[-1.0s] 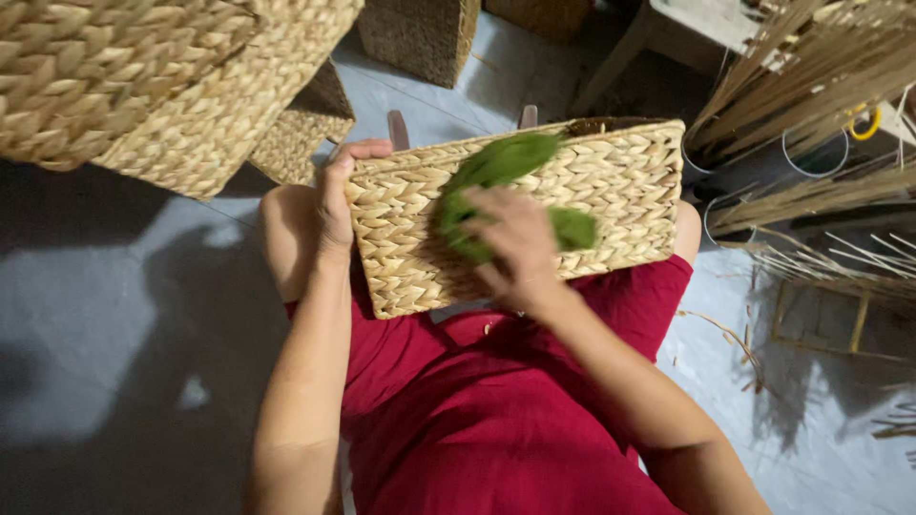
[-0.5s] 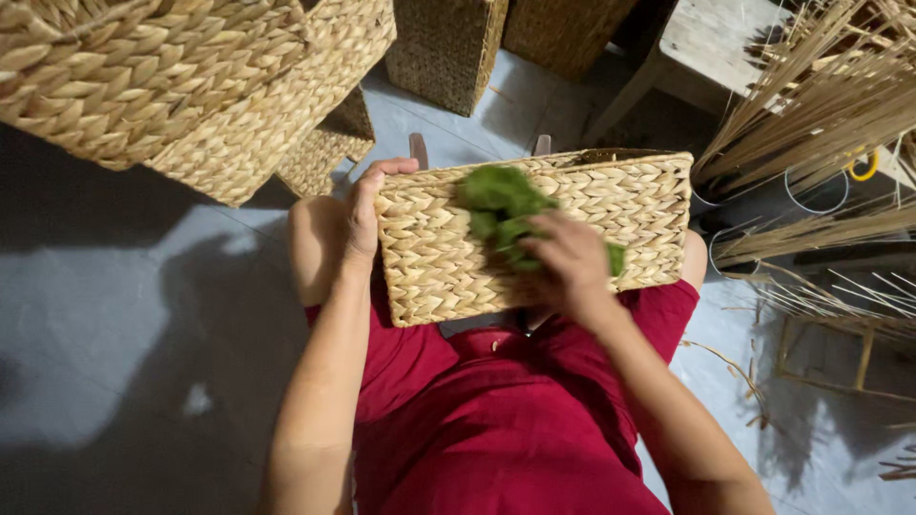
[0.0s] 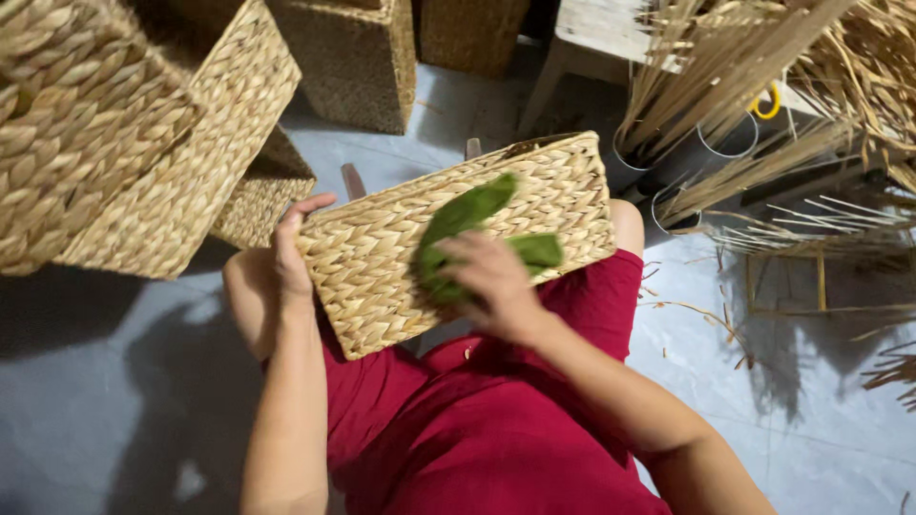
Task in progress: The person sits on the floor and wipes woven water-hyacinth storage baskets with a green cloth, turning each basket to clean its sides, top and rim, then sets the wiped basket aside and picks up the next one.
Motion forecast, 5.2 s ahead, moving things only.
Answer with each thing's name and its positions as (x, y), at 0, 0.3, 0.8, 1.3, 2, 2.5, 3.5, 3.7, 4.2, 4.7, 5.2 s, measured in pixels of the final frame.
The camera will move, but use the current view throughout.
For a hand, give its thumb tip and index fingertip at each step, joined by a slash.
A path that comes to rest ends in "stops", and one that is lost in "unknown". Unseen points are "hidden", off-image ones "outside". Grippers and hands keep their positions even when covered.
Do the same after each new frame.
rectangular woven basket: (458, 243) (455, 237) (464, 243) (462, 238) (448, 243) (437, 244) (437, 241) (447, 242) (462, 241) stops
green cloth: (469, 243) (380, 286) (577, 221) (359, 306) (468, 221) (435, 216) (427, 244) (550, 179) (369, 271) (566, 181) (392, 265)
left hand: (290, 217)/(327, 203) (282, 216)/(319, 203) (295, 219)/(329, 204) (286, 217)/(323, 203) (283, 222)/(318, 204) (278, 216)/(313, 199) (268, 229)/(304, 210) (283, 227)/(316, 207) (287, 222)/(324, 210) (303, 222)/(339, 222) (299, 218)/(337, 229)
right hand: (465, 300)/(447, 273) (396, 341)/(364, 326) (569, 273)/(562, 241) (386, 355)/(356, 343) (470, 271)/(457, 245) (465, 238)/(450, 223) (461, 275)/(444, 264) (554, 238)/(552, 200) (383, 339)/(353, 312) (567, 230)/(560, 197) (403, 330)/(370, 309)

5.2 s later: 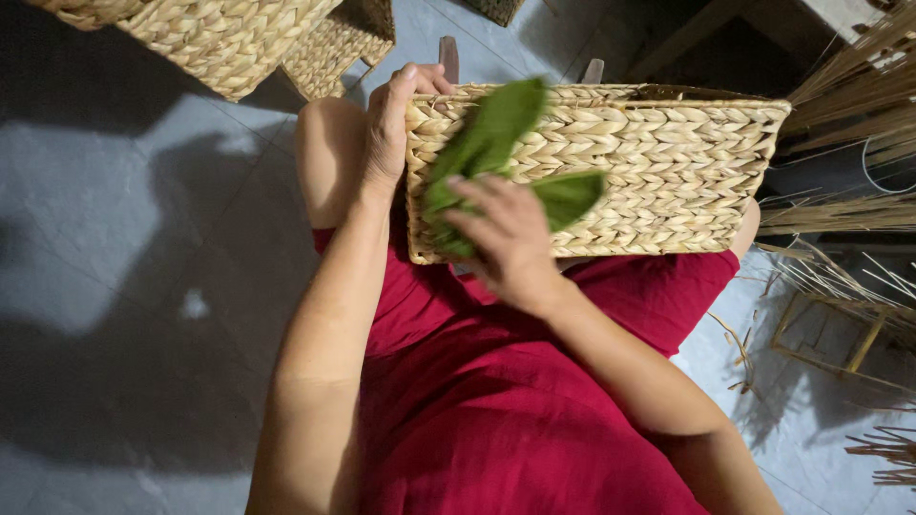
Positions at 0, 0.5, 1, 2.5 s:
rectangular woven basket: (587, 173) (583, 179) (569, 171) (531, 173)
green cloth: (494, 169) (620, 198) (467, 220) (594, 167)
left hand: (406, 69)/(438, 100) (413, 74)/(442, 113) (390, 75)/(416, 102) (369, 83)/(403, 101)
right hand: (475, 245)/(455, 210) (612, 261)/(615, 228) (459, 287)/(440, 257) (585, 214)/(591, 181)

